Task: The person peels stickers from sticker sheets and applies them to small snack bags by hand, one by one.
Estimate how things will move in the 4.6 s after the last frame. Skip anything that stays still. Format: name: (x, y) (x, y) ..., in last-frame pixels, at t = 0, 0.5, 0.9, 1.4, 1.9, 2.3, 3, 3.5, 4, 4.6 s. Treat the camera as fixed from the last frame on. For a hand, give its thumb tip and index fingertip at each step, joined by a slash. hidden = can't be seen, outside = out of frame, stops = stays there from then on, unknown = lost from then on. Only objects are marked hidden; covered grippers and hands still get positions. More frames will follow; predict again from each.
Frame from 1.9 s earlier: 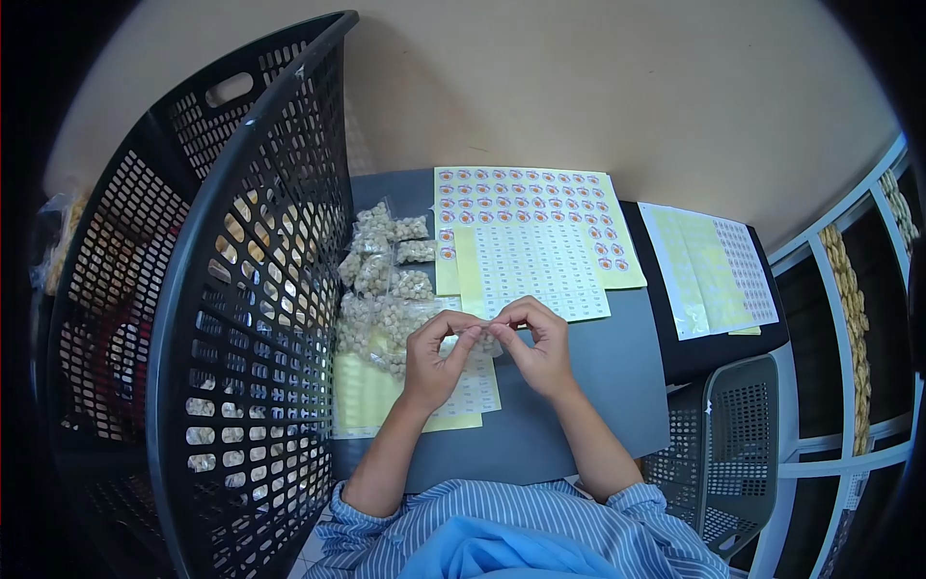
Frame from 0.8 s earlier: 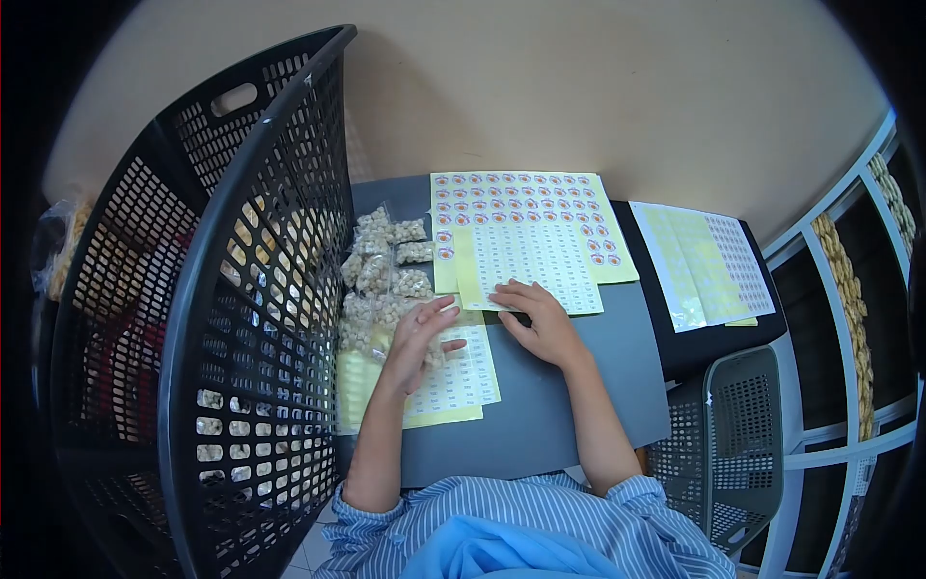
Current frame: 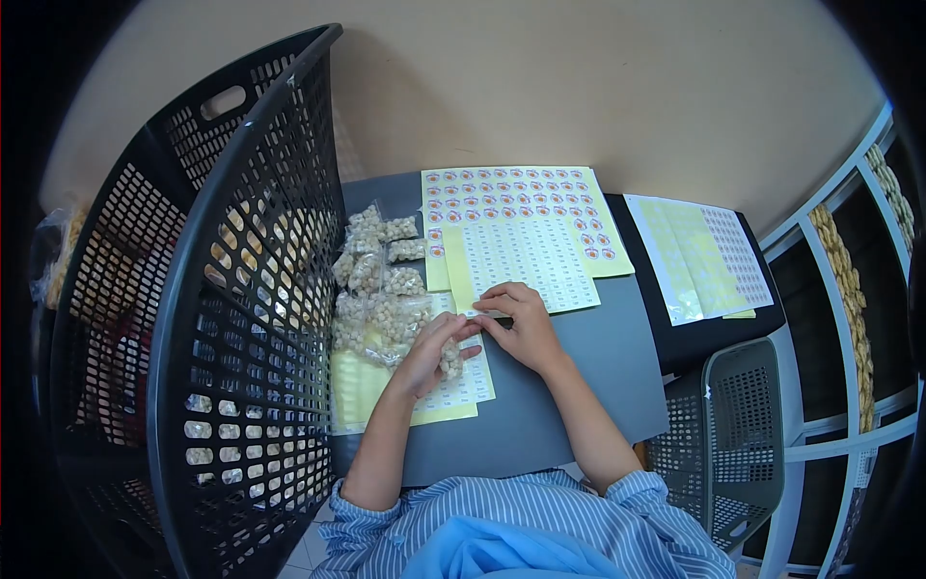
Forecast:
small clear snack bag: (450, 359) (449, 363) (444, 370) (454, 327) (461, 332) (465, 336) (497, 334) (719, 436) hidden hidden
small clear snack bag: hidden hidden hidden hidden hidden hidden (409, 322) (407, 321) (412, 314) (449, 320)
small white sticker: hidden (471, 314) (476, 321) (486, 295) (465, 320) hidden hidden hidden hidden hidden
left hand: (456, 315)/(472, 314) (461, 318)/(475, 317) (458, 326)/(470, 331) (450, 319)/(453, 314) (452, 315)/(463, 317) (459, 321)/(467, 317) (471, 332)/(472, 312) (416, 336)/(401, 302) (412, 327)/(407, 301) (461, 339)/(445, 303)
right hand: (483, 320)/(480, 306) (484, 317)/(484, 309) (483, 323)/(482, 314) (493, 305)/(492, 302) (472, 328)/(478, 324) (474, 323)/(482, 320) (532, 327)/(533, 302) (727, 430)/(730, 428) (711, 329)/(716, 328) (469, 299)/(463, 293)

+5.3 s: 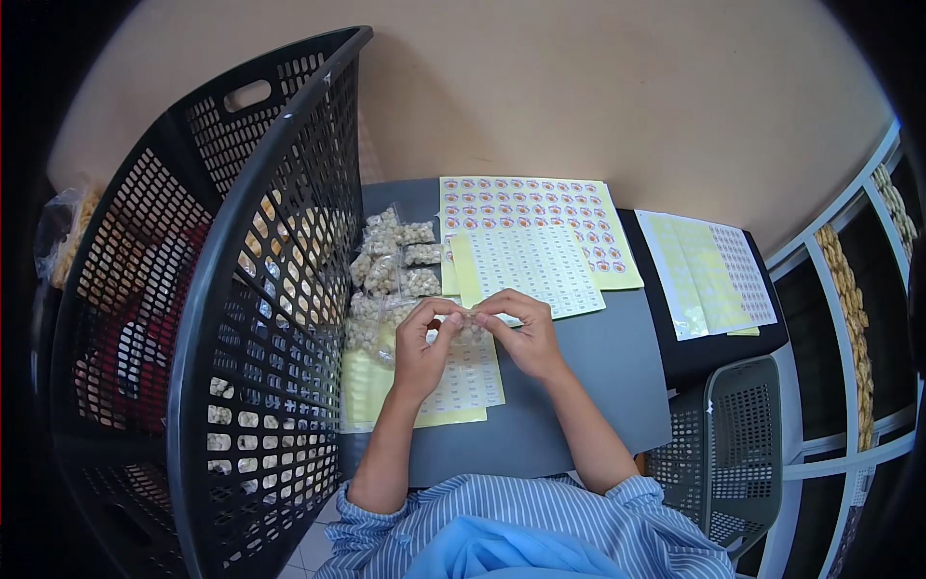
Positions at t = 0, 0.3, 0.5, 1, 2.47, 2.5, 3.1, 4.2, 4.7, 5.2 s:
small clear snack bag: (466, 327) (432, 322) (414, 332) (427, 340) (453, 343) (453, 342) (438, 337) (469, 334) stops
yellow sheet of small white stickers: (525, 275) (525, 275) (525, 279) (520, 324) (539, 357) stops
small white sticker: hidden hidden hidden hidden hidden hidden (512, 305) (481, 319) (479, 319) (474, 318)
left hand: (457, 316)/(460, 316) (414, 303)/(428, 310) (396, 297)/(413, 313) (424, 299)/(441, 297) (481, 333)/(455, 335) (481, 334)/(455, 336) (432, 326)/(423, 311) (482, 332)/(464, 318) (481, 332)/(466, 316) (482, 332)/(453, 300)
right hand: (480, 320)/(478, 315) (503, 326)/(494, 287) (517, 328)/(498, 283) (537, 373)/(515, 360) (487, 331)/(493, 321) (487, 330)/(494, 320) (513, 310)/(516, 308) (482, 337)/(488, 330) (475, 337)/(482, 328) (484, 332)/(490, 316)

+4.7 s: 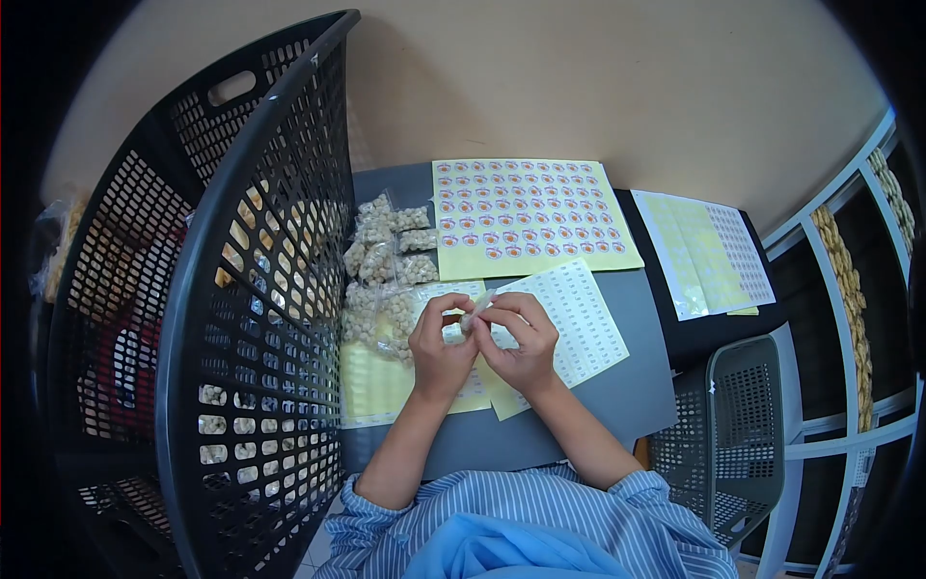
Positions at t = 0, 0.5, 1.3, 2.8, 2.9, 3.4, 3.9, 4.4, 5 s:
small clear snack bag: (472, 317) (470, 314) (473, 324) (475, 319) (475, 318) (473, 318) (470, 321) (479, 315) (738, 334)
left hand: (482, 318)/(466, 302) (484, 318)/(452, 285) (486, 324)/(463, 283) (486, 327)/(479, 298) (487, 327)/(479, 298) (486, 327)/(480, 298) (483, 327)/(480, 296) (492, 334)/(481, 297) (419, 304)/(416, 275)
right hand: (476, 323)/(484, 313) (486, 318)/(491, 301) (487, 324)/(491, 311) (495, 323)/(499, 321) (494, 322)/(497, 321) (490, 318)/(494, 318) (484, 320)/(487, 315) (489, 310)/(510, 267) (742, 339)/(755, 334)

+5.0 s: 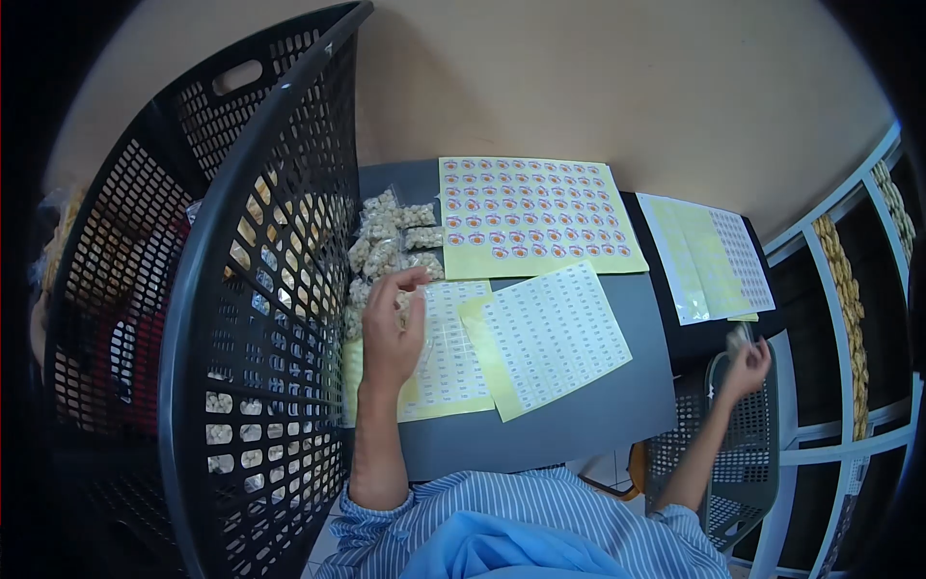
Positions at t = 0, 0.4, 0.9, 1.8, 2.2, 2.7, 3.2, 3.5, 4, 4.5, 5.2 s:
small clear snack bag: hidden (414, 336) (424, 326) (492, 317) (462, 318) (441, 342) (455, 339) (455, 328) (452, 329) (451, 320) (485, 322)
left hand: (426, 304)/(424, 274) (408, 350)/(420, 324) (433, 342)/(433, 308) (478, 317)/(480, 313) (447, 306)/(453, 310) (426, 288)/(452, 302) (464, 314)/(464, 313) (489, 328)/(477, 313) (484, 328)/(476, 311) (458, 314)/(441, 290) (473, 304)/(481, 302)
right hand: (742, 346)/(755, 341) (715, 436)/(719, 436) (678, 302)/(690, 292) (507, 309)/(510, 307) (505, 311)/(505, 287) (503, 315)/(498, 282) (508, 314)/(496, 286) (505, 314)/(504, 286) (502, 314)/(502, 304) (512, 308)/(516, 304) (496, 313)/(500, 310)

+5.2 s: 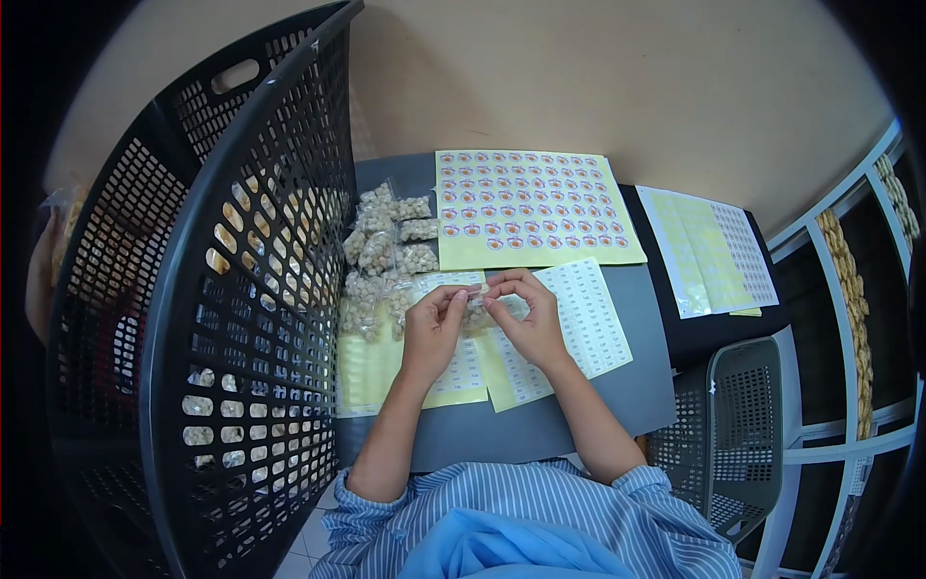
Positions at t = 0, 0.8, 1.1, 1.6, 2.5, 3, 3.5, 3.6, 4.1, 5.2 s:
small clear snack bag: (476, 311) (484, 310) (489, 312) (741, 409) hidden hidden hidden hidden hidden hidden
small clear snack bag: hidden hidden (402, 305) (402, 305) (433, 287) (463, 308) (464, 309) (465, 308) (468, 310) (443, 326)
left hand: (465, 294)/(473, 291) (472, 299)/(480, 291) (474, 307)/(477, 292) (416, 317)/(389, 288) (442, 305)/(397, 263) (464, 306)/(430, 255) (455, 300)/(407, 247) (452, 296)/(401, 246) (456, 301)/(463, 297) (440, 298)/(453, 309)
right hand: (487, 303)/(492, 299) (487, 300)/(505, 265) (499, 299)/(515, 264) (748, 403)/(750, 403) (495, 296)/(505, 271) (479, 303)/(485, 299) (478, 299)/(483, 296) (482, 297)/(486, 294) (478, 301)/(481, 293) (499, 306)/(493, 285)

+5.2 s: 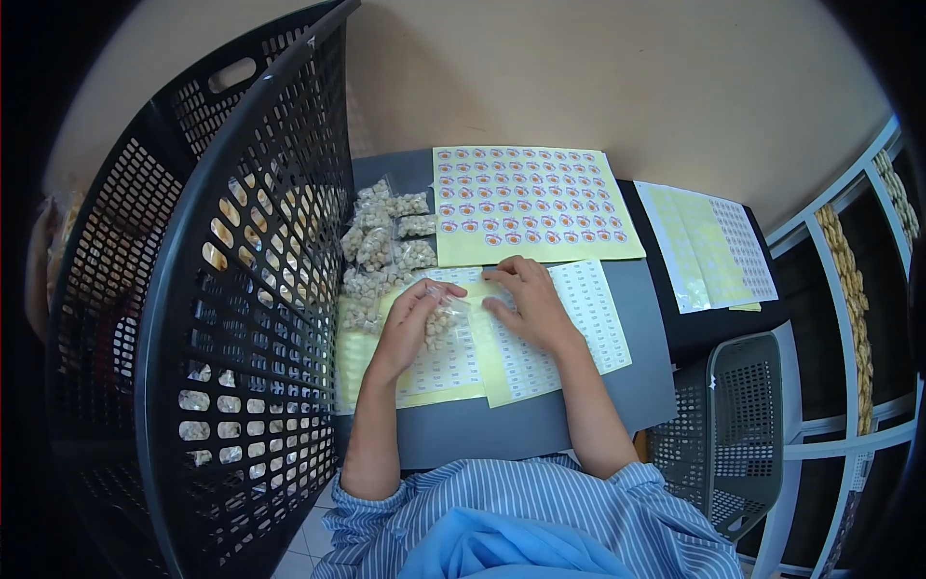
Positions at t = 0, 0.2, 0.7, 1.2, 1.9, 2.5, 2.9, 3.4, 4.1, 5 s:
small clear snack bag: (441, 321) (425, 319) (437, 315) (450, 334) (453, 334) (448, 329) (463, 318) (460, 301) (467, 303) (467, 304)
yellow sheet of small white stickers: (548, 331) (548, 329) (551, 329) (537, 340) (523, 350) (527, 347) (524, 323) stops
left hand: (438, 293)/(451, 304) (422, 286)/(441, 294) (430, 282)/(452, 281) (452, 299)/(459, 306) (459, 302)/(466, 310) (451, 296)/(460, 302) (455, 293)/(459, 296) (447, 284)/(449, 276) (458, 291)/(450, 254) (461, 295)/(444, 251)
right hand: (497, 302)/(491, 280) (496, 304)/(494, 280) (498, 302)/(497, 283) (492, 294)/(494, 273) (496, 305)/(483, 295) (492, 304)/(487, 298) (503, 282)/(502, 275) (499, 282)/(487, 273) (476, 295)/(490, 249) (481, 289)/(509, 246)

